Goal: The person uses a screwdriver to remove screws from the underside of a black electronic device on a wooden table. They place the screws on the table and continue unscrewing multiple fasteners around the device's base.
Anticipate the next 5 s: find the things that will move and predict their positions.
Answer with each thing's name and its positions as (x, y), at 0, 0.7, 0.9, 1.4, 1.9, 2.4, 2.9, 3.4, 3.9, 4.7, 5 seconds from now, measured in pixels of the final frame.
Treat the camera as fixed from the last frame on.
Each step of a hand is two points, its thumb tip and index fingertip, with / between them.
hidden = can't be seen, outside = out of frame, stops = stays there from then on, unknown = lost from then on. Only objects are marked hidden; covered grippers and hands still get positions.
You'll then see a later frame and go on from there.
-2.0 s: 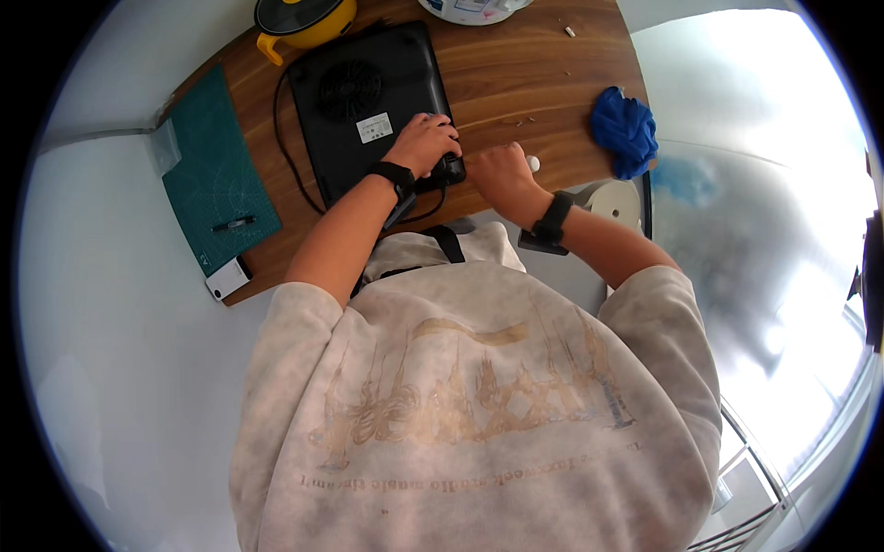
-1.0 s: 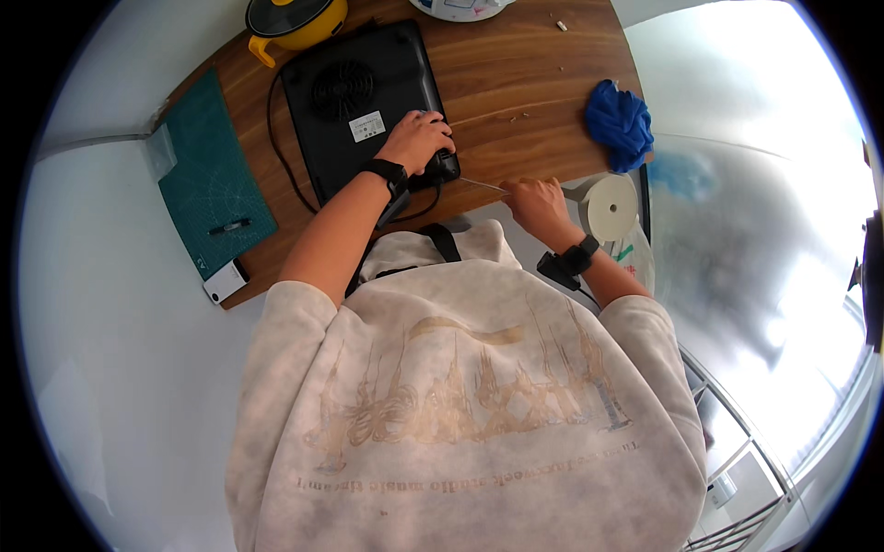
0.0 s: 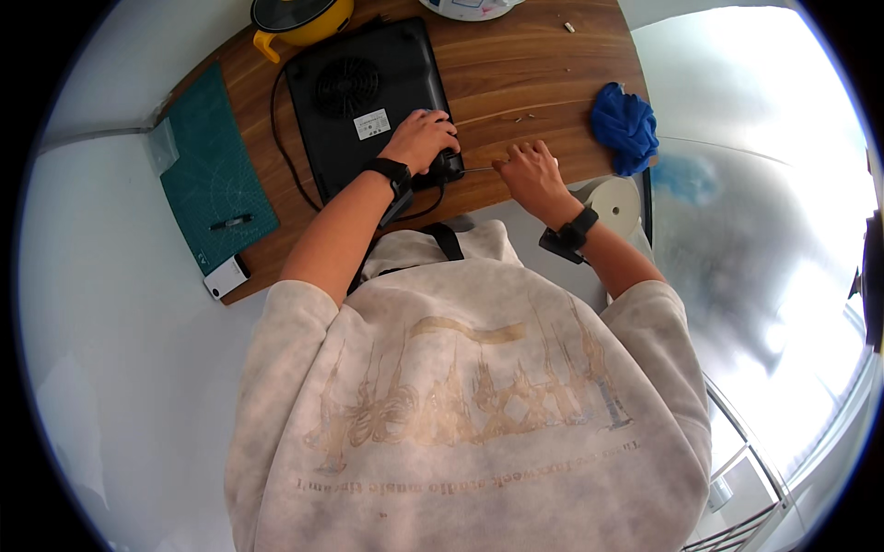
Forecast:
screwdriver with gray and white handle: (504, 168) (501, 177) (491, 203) (498, 207) (497, 210) (508, 201) (505, 185) (495, 176) (477, 208) (498, 207) (496, 204)
left hand: (420, 165)/(453, 148) (429, 157)/(454, 149) (425, 159)/(452, 149) (419, 167)/(451, 149) (428, 183)/(455, 155) (424, 181)/(454, 157) (417, 175)/(453, 156) (418, 173)/(453, 157) (418, 173)/(452, 156) (429, 159)/(448, 145) (346, 99)/(348, 82)
right hand: (512, 174)/(509, 173) (494, 180)/(495, 184) (482, 206)/(489, 212) (493, 210)/(492, 211) (494, 215)/(494, 210) (505, 207)/(503, 199) (509, 194)/(501, 181) (495, 193)/(493, 195) (472, 210)/(478, 216) (493, 215)/(493, 218) (493, 208)/(492, 210)

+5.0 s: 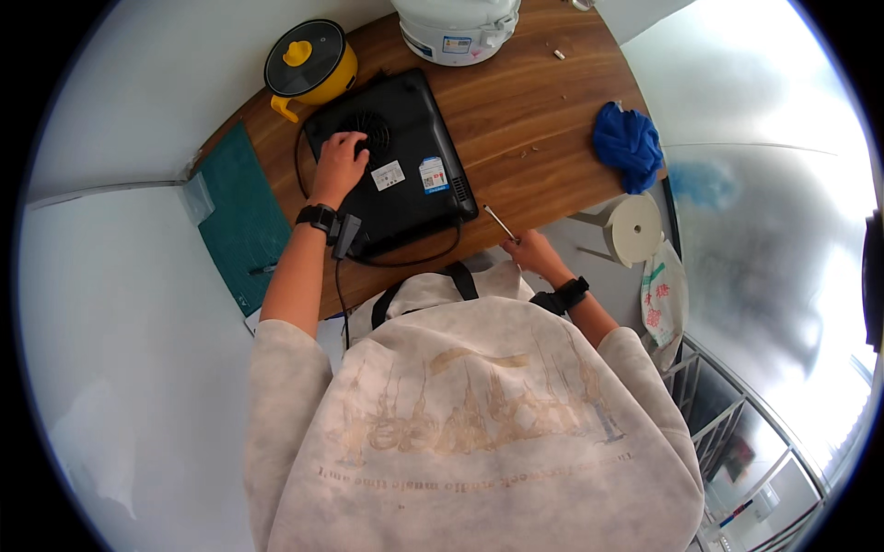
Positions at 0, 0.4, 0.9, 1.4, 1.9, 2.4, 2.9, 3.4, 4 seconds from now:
screwdriver with gray and white handle: (514, 239) (501, 232) (511, 244) (519, 237) (521, 233) (519, 226) (511, 214) (505, 238) (500, 244)
left hand: (364, 152)/(363, 136) (328, 126)/(319, 116) (355, 177)/(339, 117) stops
right hand: (511, 242)/(511, 244) (495, 236)/(489, 233) (511, 259)/(512, 240) (523, 247)/(520, 234) (524, 241)/(517, 227) (530, 238)/(517, 223) (518, 223)/(512, 220) (503, 242)/(499, 230) (490, 248)/(489, 249)

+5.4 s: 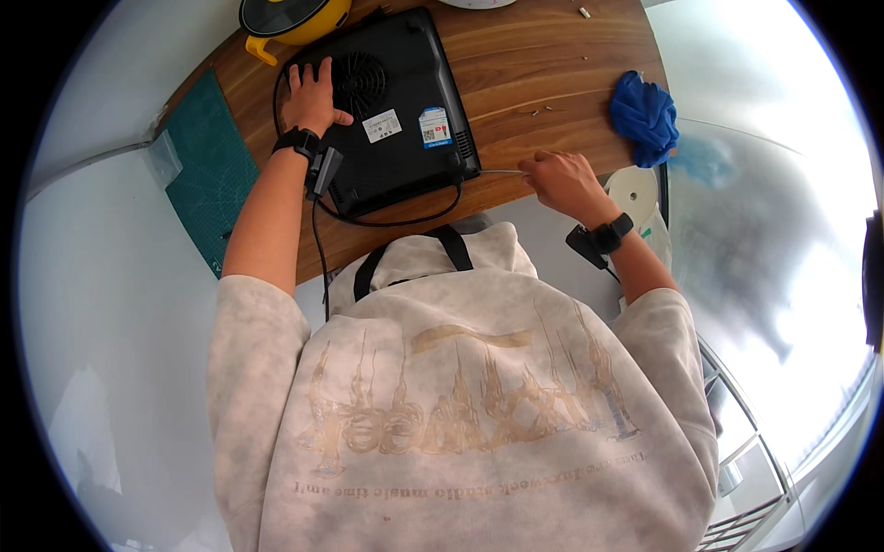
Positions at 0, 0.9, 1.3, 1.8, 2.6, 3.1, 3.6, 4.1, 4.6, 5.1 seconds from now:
screwdriver with gray and white handle: (529, 172) (518, 168) (516, 179) (515, 192) (527, 202) (526, 176) (526, 170) (513, 155) (506, 159) (519, 185)
right hand: (531, 178)/(533, 174) (522, 174)/(522, 174) (519, 192)/(517, 190) (512, 195)/(516, 203) (519, 204)/(522, 203) (534, 181)/(527, 176) (536, 175)/(529, 171) (513, 158)/(514, 163) (502, 167)/(502, 167) (515, 184)/(519, 196)

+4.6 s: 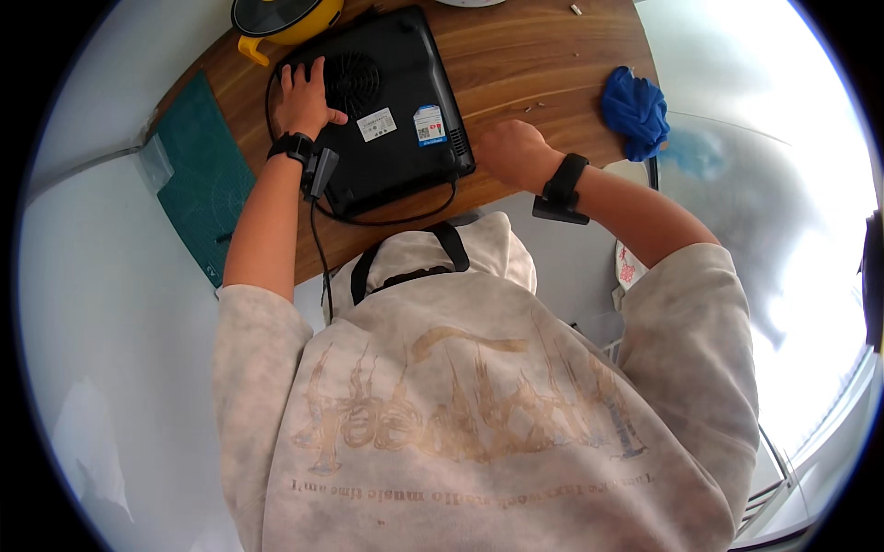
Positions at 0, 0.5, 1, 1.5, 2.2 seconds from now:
screwdriver with gray and white handle: (501, 156) (515, 181) (495, 209) (470, 213) (495, 202)
left hand: (335, 121)/(321, 58) (337, 122)/(322, 58) (337, 119)/(320, 55) (338, 119)/(321, 57) (317, 71)/(302, 55)
right hand: (498, 164)/(498, 164) (511, 181)/(515, 193) (488, 193)/(482, 205) (470, 198)/(465, 206) (478, 199)/(476, 202)

